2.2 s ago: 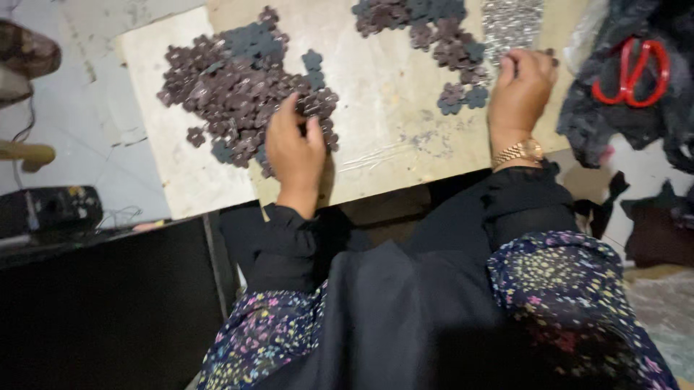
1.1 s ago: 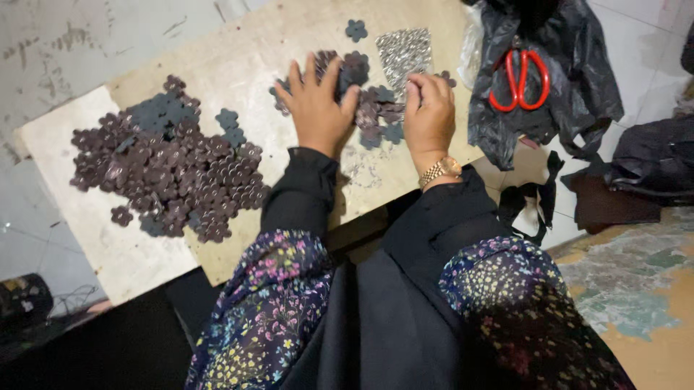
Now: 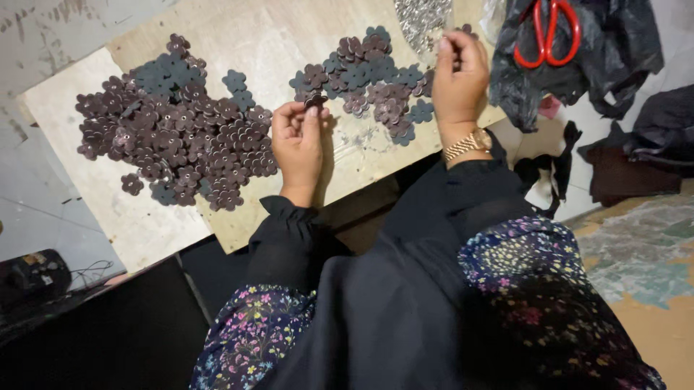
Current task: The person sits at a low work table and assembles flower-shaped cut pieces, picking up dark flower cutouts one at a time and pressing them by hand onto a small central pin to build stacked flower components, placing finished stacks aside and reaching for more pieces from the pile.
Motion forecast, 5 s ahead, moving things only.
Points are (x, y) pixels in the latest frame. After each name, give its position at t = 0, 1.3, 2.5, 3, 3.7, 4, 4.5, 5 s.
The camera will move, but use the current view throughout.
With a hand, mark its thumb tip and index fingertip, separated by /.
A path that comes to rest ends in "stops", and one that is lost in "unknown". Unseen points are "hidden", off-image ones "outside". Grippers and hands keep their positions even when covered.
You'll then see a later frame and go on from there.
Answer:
brown flower cutout: (314, 101) (339, 122) (334, 127) (284, 122) hidden hidden hidden hidden
brown flower cutout: hidden (306, 98) (306, 98) (306, 98) (303, 94) (319, 113) (337, 122) (334, 124)
left hand: (313, 112)/(306, 104) (337, 129)/(340, 125) (332, 131)/(333, 125) (279, 129)/(282, 120) (311, 100)/(294, 97) (321, 119)/(314, 114) (333, 133)/(337, 126) (331, 134)/(335, 128)
right hand: (444, 45)/(446, 38) (348, 131)/(347, 125) (360, 123)/(359, 119) (366, 124)/(364, 117) (364, 117)/(359, 110) (362, 116)/(361, 110) (347, 130)/(345, 125) (344, 130)/(344, 126)

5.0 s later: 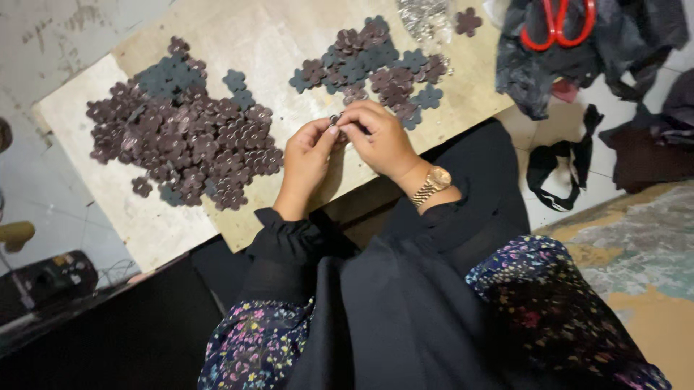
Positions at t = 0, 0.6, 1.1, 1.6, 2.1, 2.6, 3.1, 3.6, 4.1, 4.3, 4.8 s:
brown flower cutout: (335, 119) (335, 122) (338, 125) (342, 126) (343, 132) (345, 125) hidden hidden hidden hidden hidden
brown flower cutout: (313, 70) (313, 70) (313, 70) (313, 70) (313, 70) (313, 70) (313, 70) (313, 70) (319, 67) (327, 73) (323, 71)
left hand: (333, 130)/(338, 123) (335, 129)/(337, 125) (338, 132)/(339, 125) (342, 133)/(342, 129) (340, 136)/(340, 130) (338, 133)/(338, 124) (217, 151)/(180, 143) (318, 84)/(295, 61) (321, 83)/(309, 61) (323, 83)/(321, 68) (323, 80)/(320, 71)
right hand: (345, 125)/(345, 121) (345, 129)/(347, 122) (346, 128)/(348, 117) (348, 131)/(351, 120) (394, 84)/(392, 78) (436, 39)/(436, 25) (439, 34)/(441, 24) (433, 25)/(441, 23) (428, 21)/(439, 22) stops

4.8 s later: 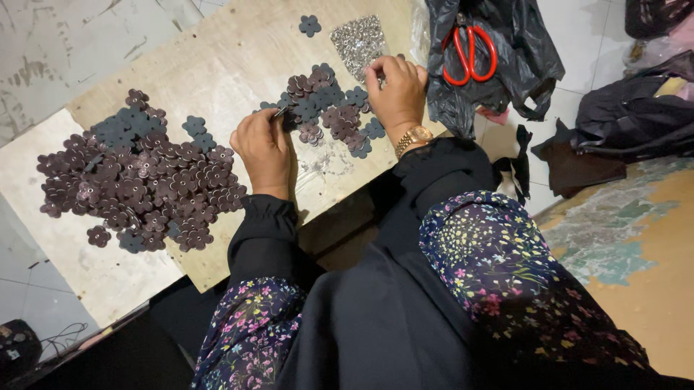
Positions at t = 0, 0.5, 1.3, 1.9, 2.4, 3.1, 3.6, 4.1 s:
brown flower cutout: (279, 113) (277, 122) (280, 114) (279, 115) (279, 115) (280, 114) (282, 113) (296, 157)
left hand: (279, 120)/(276, 113) (281, 128)/(272, 121) (280, 125)/(273, 113) (279, 127)/(274, 115) (279, 123)/(272, 113) (280, 124)/(275, 113) (281, 126)/(275, 110) (296, 164)/(298, 156)
right hand: (365, 66)/(372, 66) (362, 66)/(371, 67) (363, 66)/(371, 67) (366, 65)/(374, 66) (368, 63)/(375, 65) (371, 61)/(375, 59) (378, 64)/(378, 56) (310, 173)/(304, 167)

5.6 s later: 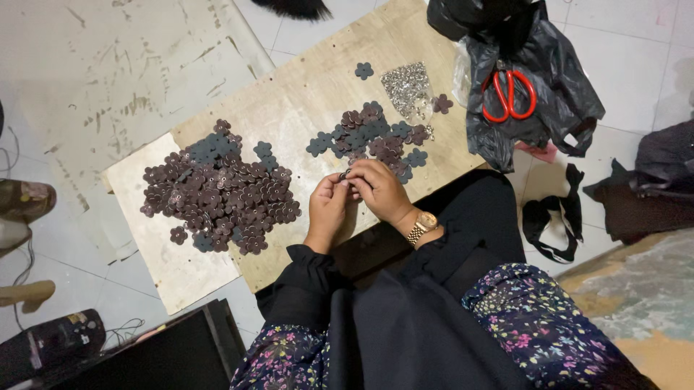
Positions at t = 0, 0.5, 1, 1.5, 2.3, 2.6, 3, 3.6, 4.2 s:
brown flower cutout: (345, 173) (348, 177) (347, 184) (356, 183) (356, 187) (281, 195) hidden hidden hidden
left hand: (344, 180)/(348, 174) (350, 181)/(351, 175) (348, 183)/(348, 177) (356, 186)/(357, 180) (351, 193)/(351, 183) (283, 200)/(279, 192) (273, 202)/(255, 189) (328, 154)/(319, 137) (321, 158)/(322, 150)
right hand: (353, 179)/(353, 173) (355, 179)/(358, 171) (361, 183)/(358, 177) (422, 107)/(424, 101) (421, 110)/(424, 107) (423, 108)/(428, 101) (422, 104)/(427, 101) stops

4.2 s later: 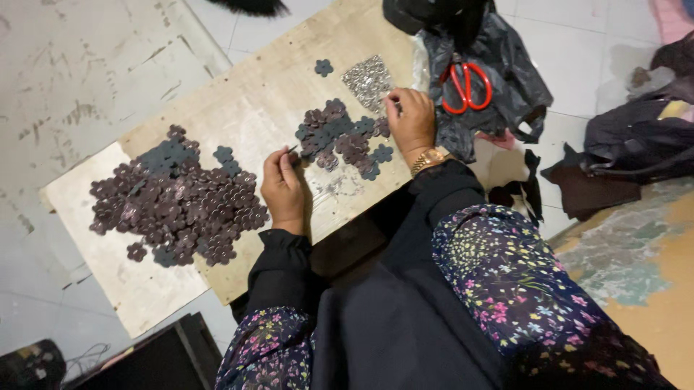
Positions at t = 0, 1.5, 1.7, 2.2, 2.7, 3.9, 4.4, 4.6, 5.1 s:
dark grey flower cutout: (291, 151) (316, 170) (316, 170) (320, 172) (321, 174) (325, 180) (292, 179) (202, 198) hidden
left hand: (286, 159)/(286, 151) (312, 175)/(317, 172) (312, 176)/(317, 172) (316, 178)/(320, 173) (319, 178)/(323, 174) (320, 183)/(322, 179) (289, 187)/(287, 178) (208, 204)/(199, 199) (282, 193)/(272, 180)
right hand: (384, 97)/(390, 95) (325, 178)/(323, 173) (325, 177)/(325, 171) (328, 177)/(330, 172) (327, 177)/(327, 170) (408, 107)/(401, 96) (387, 107)/(391, 95) (399, 104)/(392, 97) (383, 105)/(384, 98)

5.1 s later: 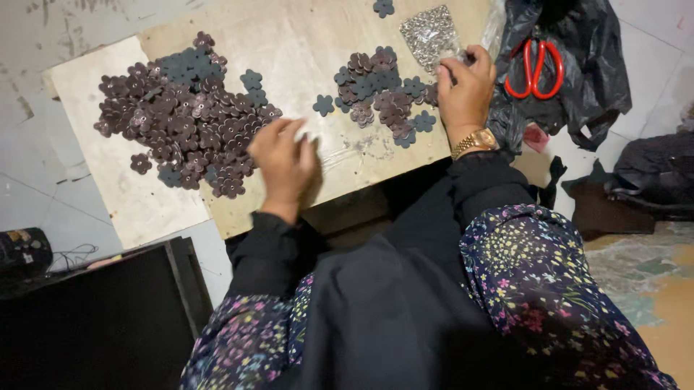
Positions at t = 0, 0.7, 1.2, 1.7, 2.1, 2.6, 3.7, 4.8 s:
grey and brown flower cutout: (323, 105) (328, 105) (331, 112) (333, 119) (332, 118) (337, 125) (336, 113) (475, 89)
left hand: (307, 139)/(300, 121) (332, 116)/(324, 102) (331, 125)/(328, 119) (319, 119)/(322, 115) (318, 119)/(318, 107) (331, 123)/(337, 118) (327, 119)/(331, 114) (344, 130)/(342, 129)
right hand: (438, 68)/(442, 59) (457, 60)/(459, 53) (459, 60)/(458, 51) (459, 58)/(460, 50) (464, 53)/(467, 44) (468, 55)/(471, 48) (346, 115)/(344, 109) (491, 77)/(492, 69)

